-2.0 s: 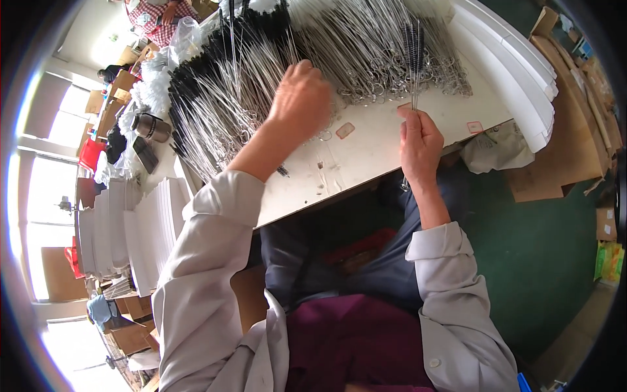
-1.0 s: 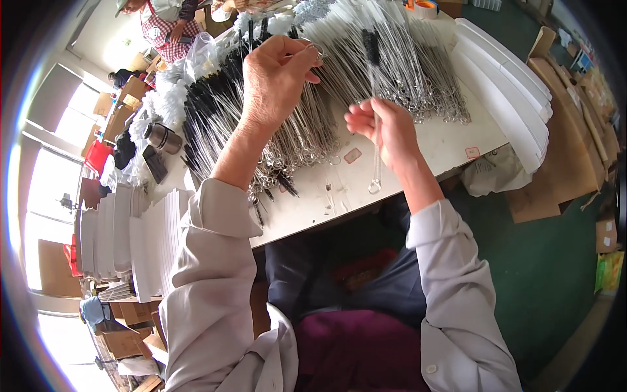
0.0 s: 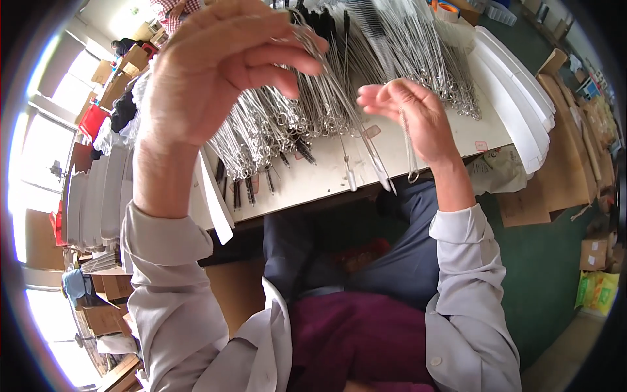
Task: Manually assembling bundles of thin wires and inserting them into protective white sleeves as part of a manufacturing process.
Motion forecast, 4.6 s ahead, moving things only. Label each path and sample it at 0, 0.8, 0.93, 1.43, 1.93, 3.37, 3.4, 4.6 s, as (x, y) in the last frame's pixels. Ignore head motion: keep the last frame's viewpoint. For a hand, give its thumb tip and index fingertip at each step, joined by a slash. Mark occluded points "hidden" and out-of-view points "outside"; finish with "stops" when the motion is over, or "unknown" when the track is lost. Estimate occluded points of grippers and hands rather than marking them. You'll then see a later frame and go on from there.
bundle of wire brushes with thick black bristles: (395, 88) (331, 191) (331, 191) (323, 196) (318, 203) hidden hidden (362, 234)
set of thin wire brushes on a ring: (343, 103) (310, 182) (312, 184) (319, 196) (316, 204) hidden hidden hidden
long white cardboard sleeve box: (214, 194) (214, 194) (214, 194) (214, 194) (211, 185) (223, 211) (225, 212) (282, 268)
left hand: (254, 15)/(274, 31) (260, 138)/(257, 144) (259, 146)/(256, 152) (279, 206)/(277, 200) (226, 198)/(212, 206) (254, 211)/(274, 205) (258, 213)/(280, 206) (329, 265)/(308, 251)
right hand: (397, 81)/(380, 98) (341, 199)/(333, 213) (340, 202)/(330, 211) (337, 212)/(334, 207) (336, 221)/(333, 219) (308, 241)/(306, 240) (305, 239)/(303, 236) (363, 211)/(380, 216)

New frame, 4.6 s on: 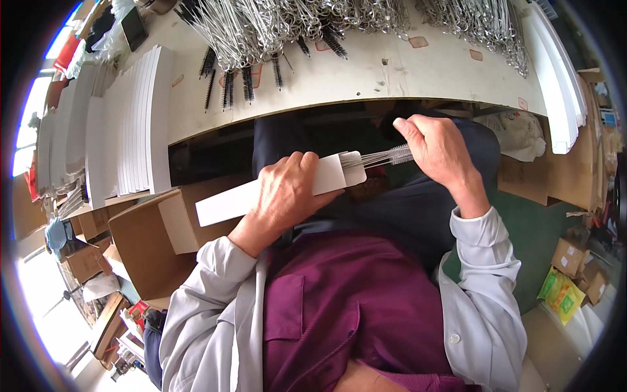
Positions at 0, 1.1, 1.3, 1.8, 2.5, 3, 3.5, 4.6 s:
bundle of wire brushes with thick black bristles: (384, 157) (352, 153) (353, 154) (355, 155) (351, 157) hidden hidden hidden
long white cardboard sleeve box: (277, 189) (288, 194) stops
left hand: (335, 188)/(312, 168) (340, 186)/(319, 165) (340, 185)/(318, 165) (341, 187)/(319, 166) (340, 187)/(319, 169) (341, 189)/(320, 169) (338, 187)/(319, 167) (339, 185)/(330, 152)
right hand: (391, 128)/(407, 139) (358, 156)/(361, 146) (354, 161)/(358, 147) (366, 154)/(366, 150) (348, 172)/(354, 171) (349, 164)/(358, 154) (345, 176)/(347, 164) (348, 173)/(340, 168)

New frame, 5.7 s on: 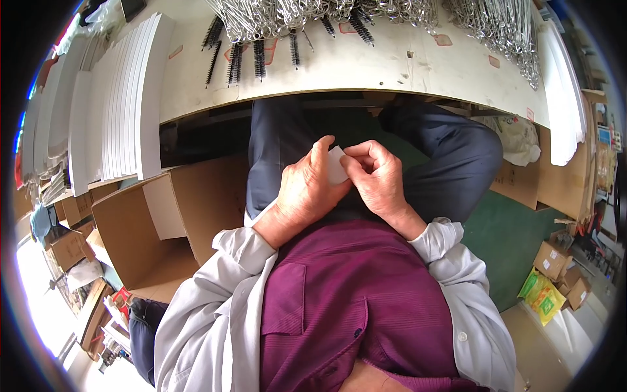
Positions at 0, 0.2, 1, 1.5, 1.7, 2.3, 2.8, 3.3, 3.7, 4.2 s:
long white cardboard sleeve box: (297, 188) (297, 189) (297, 189) (295, 190) (298, 187) (299, 187) (172, 142) (78, 128) (79, 128) hidden
left hand: (347, 174)/(331, 140) (344, 181)/(332, 153) (342, 176)/(328, 148) (335, 175)/(322, 146) (341, 172)/(328, 143) (340, 177)/(323, 147) (174, 164)/(164, 157) (87, 123)/(81, 126) (84, 126)/(75, 128) (198, 79)/(188, 63)
right hand: (344, 157)/(345, 156) (350, 157)/(350, 158) (338, 167)/(339, 144) (332, 174)/(332, 142) (339, 169)/(339, 138) (347, 154)/(343, 132) (356, 82)/(355, 73) (357, 68)/(356, 66) (356, 70)/(357, 68) (370, 84)/(371, 82)

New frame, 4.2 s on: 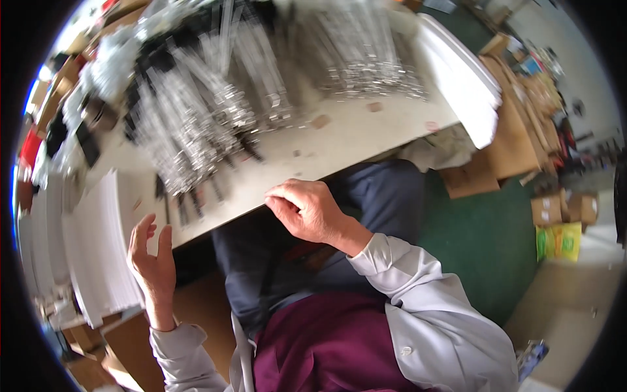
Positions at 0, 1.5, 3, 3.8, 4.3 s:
long white cardboard sleeve box: (458, 73) (473, 71) (238, 238) (239, 246) (243, 245)
left hand: (162, 227)/(151, 214) (169, 209)/(161, 200) (279, 222)/(273, 186) (281, 228)/(279, 194) (289, 226)/(286, 196)
right hand: (278, 195)/(277, 194) (477, 115)/(496, 99) (310, 211)/(317, 185) (318, 198)/(315, 206) (322, 218)/(319, 179)

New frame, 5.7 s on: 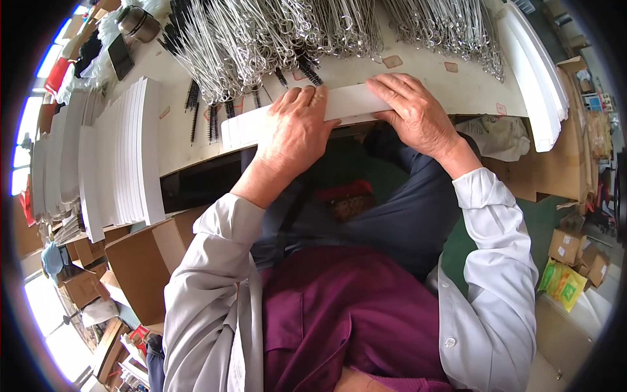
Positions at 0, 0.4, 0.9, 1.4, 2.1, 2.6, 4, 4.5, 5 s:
long white cardboard sleeve box: (315, 108) (325, 118) (329, 121) (333, 140) (285, 194) (289, 207) (287, 217) stops
left hand: (334, 123)/(323, 87) (322, 136)/(322, 100) (265, 155)/(272, 118) (262, 183)/(262, 147) (310, 199)/(295, 163) (323, 205)/(308, 169) (326, 202)/(310, 174) (330, 204)/(314, 181) (326, 207)/(313, 187)
right hand: (381, 113)/(371, 83) (370, 128)/(361, 93) (397, 120)/(392, 85) (409, 125)/(397, 101) (336, 183)/(341, 155) (327, 189)/(325, 192) (323, 193)/(321, 179) (323, 188)/(326, 184) (329, 182)/(329, 189)

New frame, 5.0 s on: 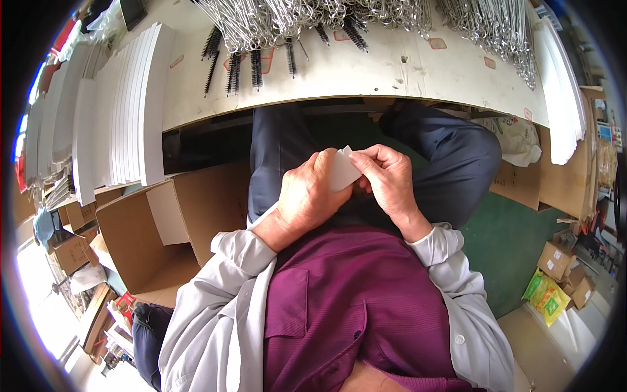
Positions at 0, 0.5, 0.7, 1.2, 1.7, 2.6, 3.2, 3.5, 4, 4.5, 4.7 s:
long white cardboard sleeve box: (299, 190) (299, 191) (298, 193) (299, 193) (303, 183) (185, 98) stops
small set of black-tipped wire brushes: hidden hidden hidden hidden hidden hidden (211, 15) (207, 4) outside outside (106, 4)
left hand: (345, 180)/(335, 157) (346, 182)/(336, 155) (344, 181)/(333, 154) (342, 179)/(331, 148) (336, 183)/(321, 142) (212, 42)/(201, 44) (226, 47)/(225, 45) (218, 25)/(212, 32) outside/(178, 14) (76, 38)/(85, 47) (63, 65)/(67, 91)
right hand: (354, 153)/(353, 161) (352, 154)/(354, 164) (347, 158)/(349, 163) (336, 175)/(341, 143) (358, 143)/(357, 118) (390, 69)/(392, 63) (391, 72)/(393, 64) (356, 74)/(358, 66) (230, 64)/(230, 28) (231, 62)/(235, 23) (220, 59)/(226, 22)

